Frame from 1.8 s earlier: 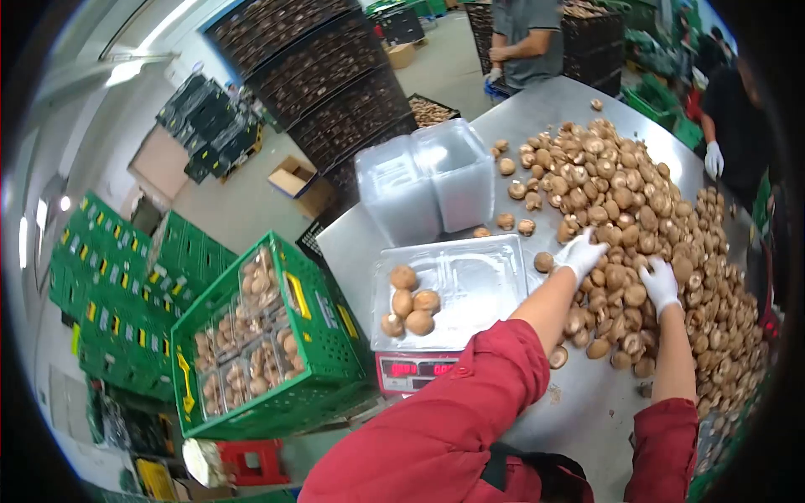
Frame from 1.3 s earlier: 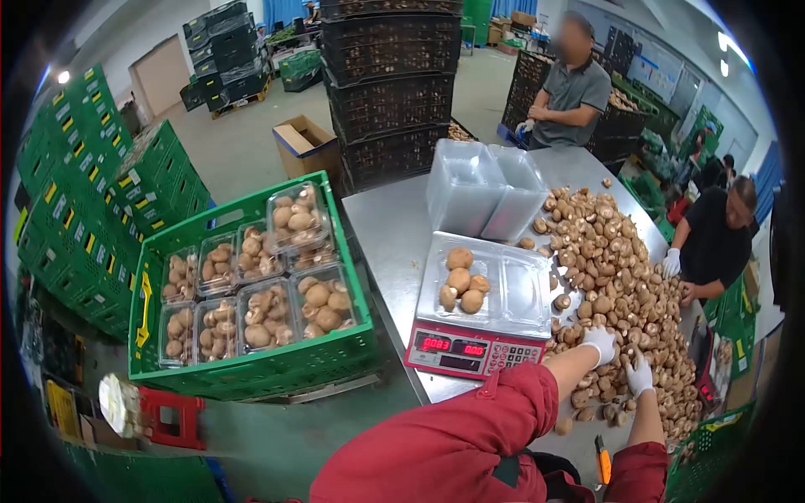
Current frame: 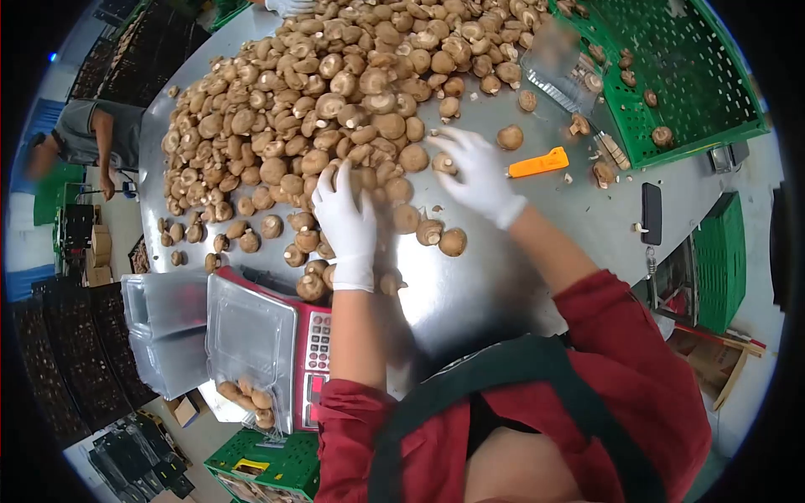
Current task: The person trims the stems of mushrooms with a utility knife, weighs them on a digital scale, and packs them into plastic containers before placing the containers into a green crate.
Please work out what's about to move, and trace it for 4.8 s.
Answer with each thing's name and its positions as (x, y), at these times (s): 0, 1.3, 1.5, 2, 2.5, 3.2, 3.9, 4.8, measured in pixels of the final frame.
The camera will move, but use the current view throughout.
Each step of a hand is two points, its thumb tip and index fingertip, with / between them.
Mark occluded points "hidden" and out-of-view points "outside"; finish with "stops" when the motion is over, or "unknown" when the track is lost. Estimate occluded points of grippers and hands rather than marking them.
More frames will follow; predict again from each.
handful of brown mushrooms: hidden (354, 201) (354, 200) (341, 290) (351, 301) (226, 426) (235, 359) (235, 359)
handful of brown mushrooms: hidden (410, 182) (427, 186) (429, 195) (413, 222) (232, 350) (261, 345) (261, 345)
left hand: (363, 192)/(345, 163) (360, 217)/(345, 189) (364, 204)/(351, 190) (320, 294)/(331, 259) (321, 291)/(342, 275) (210, 432)/(208, 417) (251, 384)/(224, 379) (318, 274)/(333, 254)
right hand: (443, 172)/(433, 139) (421, 178)/(407, 160) (441, 165)/(414, 163) (421, 202)/(412, 198) (389, 199)/(385, 229) (224, 373)/(216, 369) (327, 246)/(313, 234) (432, 205)/(423, 186)

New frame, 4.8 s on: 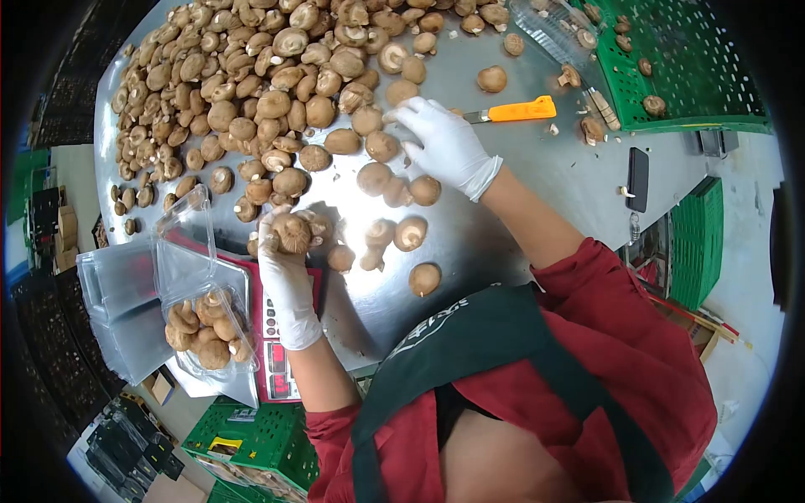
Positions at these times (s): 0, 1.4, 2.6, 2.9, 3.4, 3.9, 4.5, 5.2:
handful of brown mushrooms: (291, 234) (380, 176) (288, 349) (159, 396) (152, 391) (163, 405) (163, 405) hidden
handful of brown mushrooms: (392, 132) (423, 129) (390, 195) (237, 291) (222, 321) (222, 321) (222, 321) hidden
brown mushroom: hidden hidden hidden (183, 395) (171, 375) (161, 394) (177, 342) (201, 381)
left hand: (268, 230)/(285, 204) (416, 202)/(416, 180) (287, 340)/(282, 286) (191, 369)/(155, 366) (172, 359)/(150, 347) (150, 393)/(147, 379) (160, 319)/(178, 322) (203, 373)/(184, 356)
right hand: (400, 146)/(391, 123) (442, 115)/(410, 117) (379, 191)/(364, 191) (238, 334)/(199, 294) (228, 320)/(185, 296) (319, 301)/(305, 295) (252, 328)/(271, 334) (221, 291)/(247, 301)

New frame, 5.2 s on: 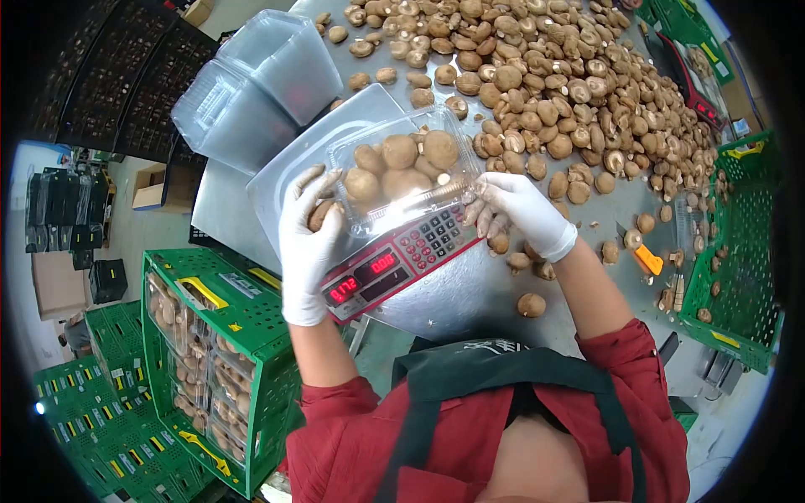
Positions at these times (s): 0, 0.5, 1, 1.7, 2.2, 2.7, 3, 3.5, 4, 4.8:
clear plastic clamshell container: (402, 170) (403, 184) (403, 226) (184, 341) hidden hidden hidden hidden hidden hidden
clear plastic clamshell container: hidden hidden hidden hidden hidden hidden (225, 110) (347, 162) (357, 173) (356, 166)
brown mushroom: (323, 215) (339, 237) (359, 311) (200, 378) hidden hidden hidden (340, 186) (343, 192) (349, 201)
left hand: (336, 211)/(338, 178) (354, 250)/(332, 214) (351, 307)/(357, 308) (180, 371)/(185, 366) (211, 128)/(203, 122) (215, 134)/(199, 117) (199, 118)/(187, 114) (394, 188)/(361, 197) (450, 192)/(448, 163) (548, 192)/(544, 164)
right hand: (480, 175)/(470, 203) (479, 190)/(465, 201) (480, 247)/(467, 258) (495, 262)/(471, 261) (545, 267)/(523, 264) (589, 270)/(573, 266) (586, 267)/(570, 261) (572, 281)/(557, 276) (525, 175)/(519, 150) (635, 201)/(611, 182)

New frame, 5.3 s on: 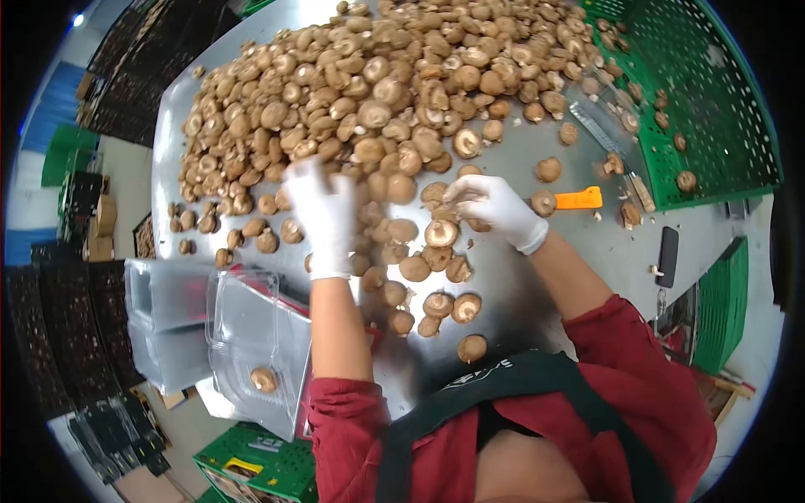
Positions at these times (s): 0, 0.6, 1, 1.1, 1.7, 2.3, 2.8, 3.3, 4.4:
handful of brown mushrooms: hidden (307, 167) (381, 289) (373, 313) (327, 378) (355, 370) hidden hidden hidden
handful of brown mushrooms: hidden (440, 140) (464, 246) (458, 280) (374, 321) (426, 322) (619, 369) hidden hidden
pair of brown mushrooms: hidden hidden hidden hidden hidden hidden hidden (480, 328) (344, 363)
left hand: (331, 179)/(319, 164) (322, 168)/(308, 161) (352, 312)/(366, 262) (340, 329)/(358, 281) (296, 373)/(319, 343) (329, 364)/(356, 344) (589, 373)/(599, 353) (500, 354)/(497, 323) (308, 369)/(343, 339)
right hand: (456, 206)/(447, 198) (444, 149)/(428, 127) (476, 221)/(426, 223) (453, 241)/(408, 250) (362, 281)/(331, 308) (426, 291)/(398, 313) (644, 349)/(642, 348) (487, 301)/(462, 308) (442, 325)/(431, 324)

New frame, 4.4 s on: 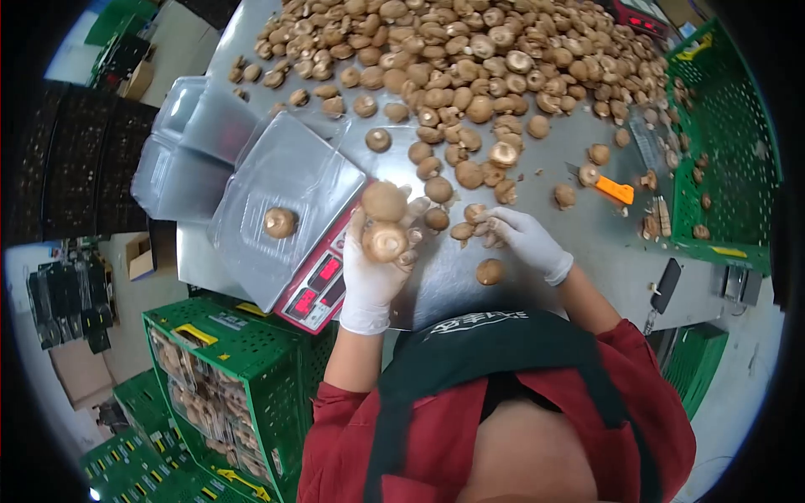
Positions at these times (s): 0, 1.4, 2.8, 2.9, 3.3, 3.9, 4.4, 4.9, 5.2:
pair of brown mushrooms: (385, 221) (271, 235) stops
large brown mushroom: hidden (486, 63) (498, 92) (499, 92) (495, 99) (498, 110) (500, 160) (515, 197) (539, 199)
pair of brown mushrooms: hidden hidden hidden hidden (499, 67) (537, 115) (560, 170) (582, 233) (575, 245)
left hand: (351, 207)/(402, 190) (467, 84)/(471, 60) (470, 85)/(479, 80) (476, 93)/(478, 79) (496, 121)/(477, 85) (500, 133)/(482, 93) (474, 140)/(499, 145) (503, 171)/(518, 196) (507, 183)/(530, 177)
right hand: (490, 221)/(476, 221) (509, 112)/(507, 99) (576, 122)/(559, 112) (573, 115)/(557, 112) (503, 79)/(501, 62) (545, 108)/(520, 89) (582, 145)/(547, 142) (594, 225)/(575, 196) (572, 248)/(573, 210)

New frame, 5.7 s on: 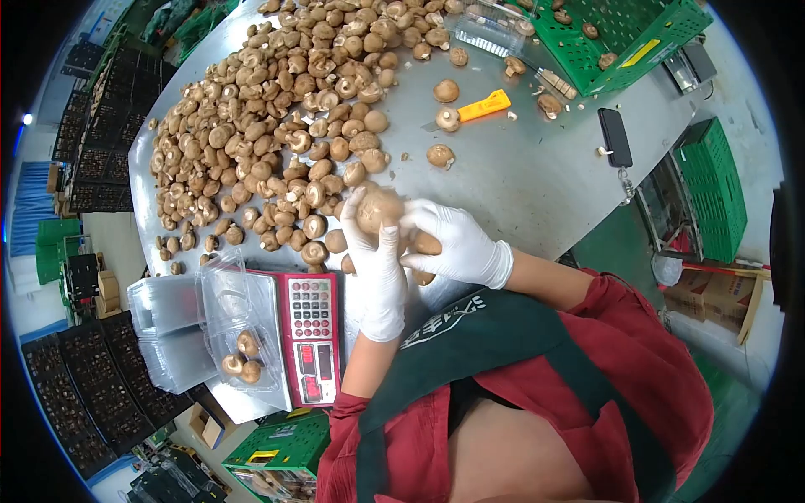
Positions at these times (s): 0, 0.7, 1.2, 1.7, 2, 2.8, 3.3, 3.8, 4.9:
large brown mushroom: (379, 211) (394, 216) (390, 244) (342, 212) (324, 237) (223, 348) (240, 346) stops
brown mushroom: hidden hidden hidden hidden (387, 199) (387, 199) (381, 179) (381, 158) hidden
left hand: (392, 217)/(360, 190) (414, 223)/(387, 194) (417, 252)/(399, 226) (352, 225)/(331, 194) (324, 256)/(312, 218) (240, 344)/(207, 335) (259, 311)/(236, 303) (382, 203)/(353, 167) (377, 236)/(360, 210)
right hand: (409, 257)/(406, 228) (532, 213)/(528, 201) (516, 239)/(504, 218) (430, 199)/(413, 179) (354, 159)/(332, 134) (422, 186)/(403, 167) (401, 182)/(388, 161) (398, 147)/(379, 162) (478, 201)/(466, 181)

